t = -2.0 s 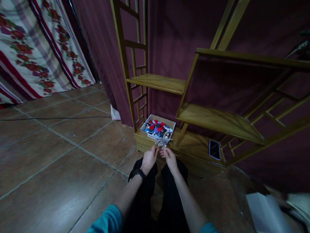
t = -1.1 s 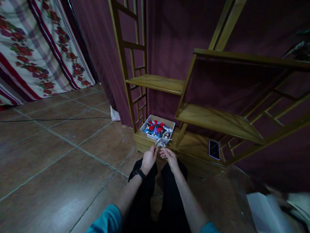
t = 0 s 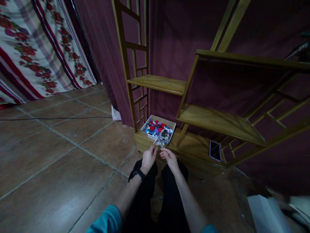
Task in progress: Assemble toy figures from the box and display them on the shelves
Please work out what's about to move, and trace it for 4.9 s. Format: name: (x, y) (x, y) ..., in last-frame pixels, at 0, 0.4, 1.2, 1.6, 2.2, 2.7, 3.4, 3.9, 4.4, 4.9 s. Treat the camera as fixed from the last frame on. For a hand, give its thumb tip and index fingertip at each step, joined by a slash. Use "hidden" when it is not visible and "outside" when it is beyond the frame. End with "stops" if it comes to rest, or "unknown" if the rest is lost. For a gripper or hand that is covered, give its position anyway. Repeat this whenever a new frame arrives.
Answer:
clear deer figurine: (159, 143) (159, 143) (160, 143) (162, 143) (162, 144) (163, 144) (159, 145) (159, 148) (189, 130) outside
left hand: (157, 149)/(157, 146) (157, 149)/(157, 147) (157, 150)/(157, 150) (158, 152)/(157, 151) (157, 155)/(158, 155) (157, 156)/(159, 155) (157, 151)/(156, 150) (156, 157)/(158, 155) unknown
right hand: (165, 152)/(162, 150) (164, 152)/(161, 150) (165, 151)/(162, 150) (166, 151)/(163, 151) (165, 152)/(163, 154) (165, 152)/(163, 151) (163, 153)/(161, 152) (166, 156)/(162, 156) (197, 144)/(191, 143) outside

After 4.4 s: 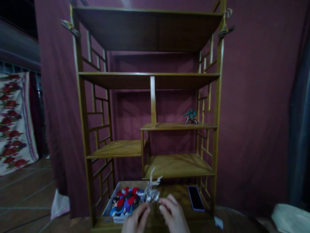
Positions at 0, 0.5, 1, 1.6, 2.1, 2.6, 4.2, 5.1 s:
clear deer figurine: (152, 193) (179, 116) (171, 113) (169, 115) stops
right hand: (161, 208)/(157, 208) (186, 127)/(184, 126) (176, 120)/(176, 120) (174, 121)/(175, 122) (175, 121)/(175, 122) (175, 123)/(175, 122) (176, 125)/(177, 124) (193, 125)/(186, 123)

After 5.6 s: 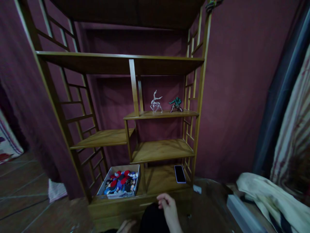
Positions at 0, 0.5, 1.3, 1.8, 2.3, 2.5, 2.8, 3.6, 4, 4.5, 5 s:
right hand: (161, 200)/(158, 201) outside (130, 218)/(129, 215) (124, 183)/(124, 185) (129, 175)/(128, 176) (132, 176)/(130, 177) (133, 175)/(132, 176) (128, 185)/(125, 186) (128, 186)/(128, 188) (126, 187)/(123, 187) (126, 190)/(125, 181)

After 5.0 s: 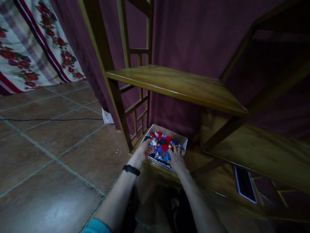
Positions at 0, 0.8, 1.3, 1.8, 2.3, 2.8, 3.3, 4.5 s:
blue and white toy figure: (167, 157) (164, 149) (162, 149) (166, 149) (169, 146) (168, 143) (167, 142) (166, 145)
left hand: (153, 140)/(156, 141) (163, 142)/(161, 142) (165, 144)/(165, 145) (167, 145)/(168, 147) (170, 151)/(170, 143) (170, 149)/(169, 143) (169, 148)/(167, 141) (164, 146)/(161, 146)
right hand: (169, 159)/(168, 148) (162, 153)/(164, 148) (165, 147)/(164, 144) (167, 146)/(167, 144) (172, 143)/(171, 142) (171, 142)/(171, 140) (171, 142)/(170, 140) (167, 147)/(167, 143)

